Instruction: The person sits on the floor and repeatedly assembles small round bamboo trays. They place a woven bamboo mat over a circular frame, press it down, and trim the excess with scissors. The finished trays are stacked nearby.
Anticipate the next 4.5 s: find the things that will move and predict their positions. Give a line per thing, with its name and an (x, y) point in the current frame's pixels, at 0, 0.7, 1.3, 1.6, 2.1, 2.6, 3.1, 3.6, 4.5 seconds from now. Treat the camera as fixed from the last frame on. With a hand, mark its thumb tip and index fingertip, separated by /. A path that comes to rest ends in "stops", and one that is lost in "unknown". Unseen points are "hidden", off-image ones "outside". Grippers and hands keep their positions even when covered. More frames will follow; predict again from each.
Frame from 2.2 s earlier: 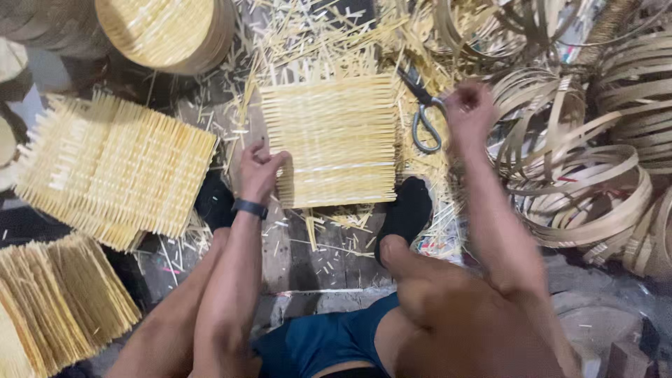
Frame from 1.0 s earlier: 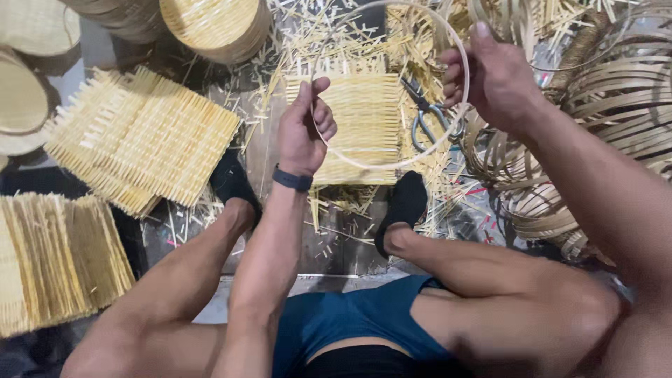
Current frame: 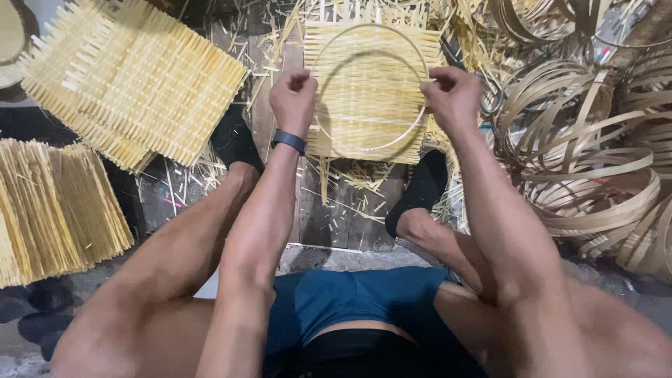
woven bamboo mat (tray base): (371, 91) (371, 91) (371, 91) (371, 91) (379, 86) (369, 102) (367, 111) (365, 120) (336, 72)
thin bamboo hoop: (371, 87) (367, 98) (367, 98) (368, 104) (375, 93) (370, 99) (376, 101) (369, 115) hidden
left hand: (312, 76)/(310, 70) (317, 100)/(310, 92) (318, 100)/(311, 92) (319, 103)/(312, 96) (368, 41)/(365, 40) (370, 40)/(367, 48) (332, 32)/(319, 19) (323, 85)/(319, 92) (331, 148)/(334, 136)
right hand: (424, 83)/(428, 75) (419, 95)/(424, 89) (419, 97)/(422, 94) (417, 102)/(425, 95) (340, 152)/(340, 113) (388, 46)/(392, 59) (350, 28)/(351, 46) (342, 50)/(357, 50) (355, 144)/(379, 76)

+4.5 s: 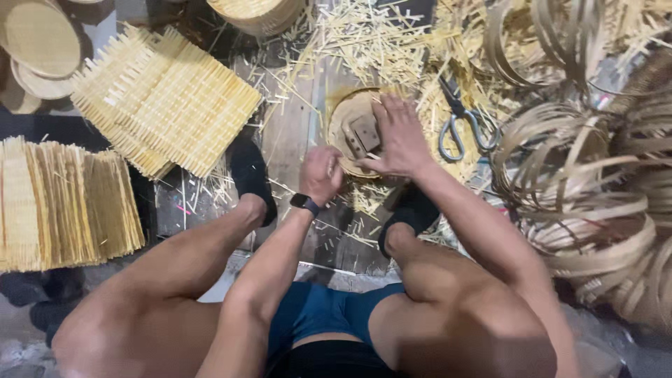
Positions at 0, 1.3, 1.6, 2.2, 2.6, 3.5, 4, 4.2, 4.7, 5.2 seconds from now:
woven bamboo mat (tray base): (341, 97) (416, 110) (412, 124) (408, 142) (415, 145) (337, 139) (336, 126) (338, 124) stops
large metal scissors: (460, 119) (462, 131) (472, 124) (447, 144) (440, 136) (438, 130) (431, 128) (421, 117) (419, 127) (427, 126)
round wooden mold with handle: (362, 131) (383, 121) (377, 124) (373, 128) (379, 132) (375, 137) (373, 136) (376, 133) (374, 137) (376, 139)
left hand: (335, 165)/(338, 154) (387, 141)/(380, 97) (394, 153)/(387, 121) (389, 157)/(391, 132) (389, 161)/(387, 114) (393, 151)/(368, 111) (398, 147)/(369, 109) (398, 149)/(375, 111) (390, 157)/(379, 106) (385, 159)/(366, 110)
right hand: (357, 162)/(381, 102) (454, 166)/(460, 160) (447, 148)/(450, 153) (437, 153)/(459, 142) (447, 143)/(460, 137) (445, 141)/(467, 132) (452, 132)/(454, 131) (434, 127)/(443, 121) (437, 138)/(444, 135) (434, 139)/(454, 131)

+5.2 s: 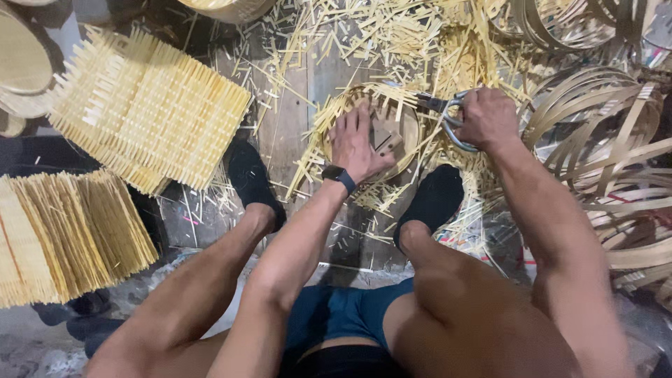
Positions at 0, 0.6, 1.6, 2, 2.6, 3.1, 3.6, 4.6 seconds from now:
large metal scissors: (439, 107) (433, 112) (424, 110) (427, 105) (441, 115) (462, 106) (475, 94) (476, 106)
left hand: (388, 156)/(363, 102) (388, 164)/(376, 103) (372, 174)/(391, 114) (383, 150)/(350, 107) (368, 158)/(379, 107) (363, 162)/(388, 118) (370, 107)/(351, 82) (334, 126)/(328, 129)
right hand: (448, 122)/(473, 110) (439, 131)/(468, 105) (436, 114)/(457, 108) (432, 116)/(464, 111) (445, 121)/(469, 116) (459, 110)/(476, 113) (465, 122)/(482, 111) (527, 103)/(504, 101)

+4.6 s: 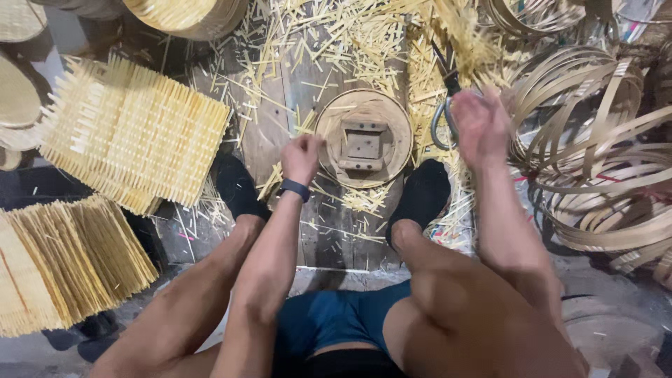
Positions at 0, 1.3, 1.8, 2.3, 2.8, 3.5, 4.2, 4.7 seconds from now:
woven bamboo mat (tray base): hidden (340, 76) (346, 116) (346, 128) outside stops
round wooden mold with handle: (363, 138) (353, 127) (383, 127) (450, 136) (412, 133) (342, 123) hidden hidden
square woven bamboo mat: (152, 132) (152, 132) (152, 132) (152, 132) (152, 132) (139, 128) (333, 122) (341, 112)
left hand: (315, 132)/(310, 135) (324, 153)/(318, 150) (307, 116)/(317, 117) (303, 129)/(301, 129) (381, 116)/(382, 128) (212, 149)/(194, 135) (350, 198)/(356, 184) (278, 132)/(274, 129)
right hand: (501, 95)/(479, 94) (376, 168)/(421, 106) (385, 141)/(404, 105) (472, 154)/(474, 123) (441, 146)/(425, 125) (385, 140)/(379, 140) (414, 122)/(401, 122) (409, 122)/(398, 124)

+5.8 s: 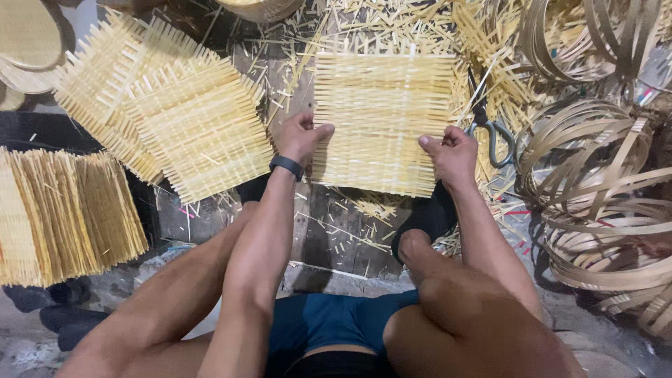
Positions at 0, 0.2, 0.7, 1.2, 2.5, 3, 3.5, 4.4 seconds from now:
thin bamboo hoop: hidden hidden hidden hidden outside outside outside (410, 134)
bundle of bamboo hoops: (588, 40) (588, 40) (588, 40) (637, 34) (664, 149) (634, 164) stops
left hand: (332, 128)/(323, 117) (329, 128)/(319, 120) (331, 126)/(308, 110) (324, 126)/(302, 114) (326, 139)/(316, 128) (324, 137)/(313, 126) (338, 126)/(329, 113) (332, 93)/(332, 118)
right hand: (422, 139)/(427, 135) (420, 138)/(429, 134) (501, 107)/(509, 101) (586, 75)/(614, 60) outside outside outside (507, 94)/(501, 131)

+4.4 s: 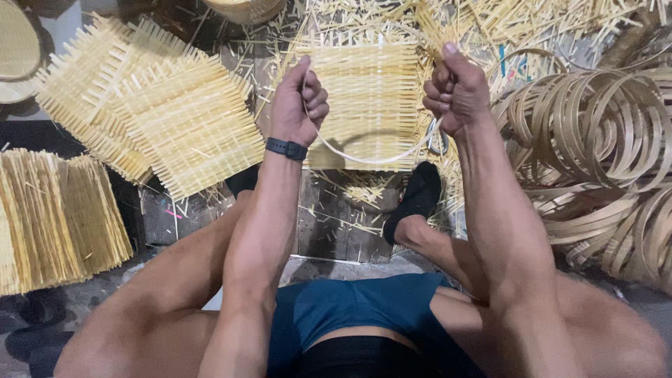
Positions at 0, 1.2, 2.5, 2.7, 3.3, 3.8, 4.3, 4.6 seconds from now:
square woven bamboo mat: (362, 103) (362, 103) (370, 94) (376, 100) (373, 103) (360, 121) (354, 122) (351, 128)
thin bamboo hoop: (376, 89) (352, 108) (363, 106) (368, 107) (365, 107) (362, 110) (358, 113) (355, 119)
left hand: (303, 57)/(305, 80) (306, 115)/(297, 111) (345, 70)/(338, 55) (353, 61)/(349, 58) (349, 63)/(346, 63) (357, 60)/(349, 72) (354, 63)/(341, 76) (350, 68)/(336, 81)
right hand: (452, 43)/(452, 78) (401, 99)/(405, 97) (336, 160)/(343, 104) (343, 159)/(338, 118) (344, 146)/(337, 120) (378, 62)/(378, 71) (385, 64)/(383, 82) (384, 67)/(381, 90)

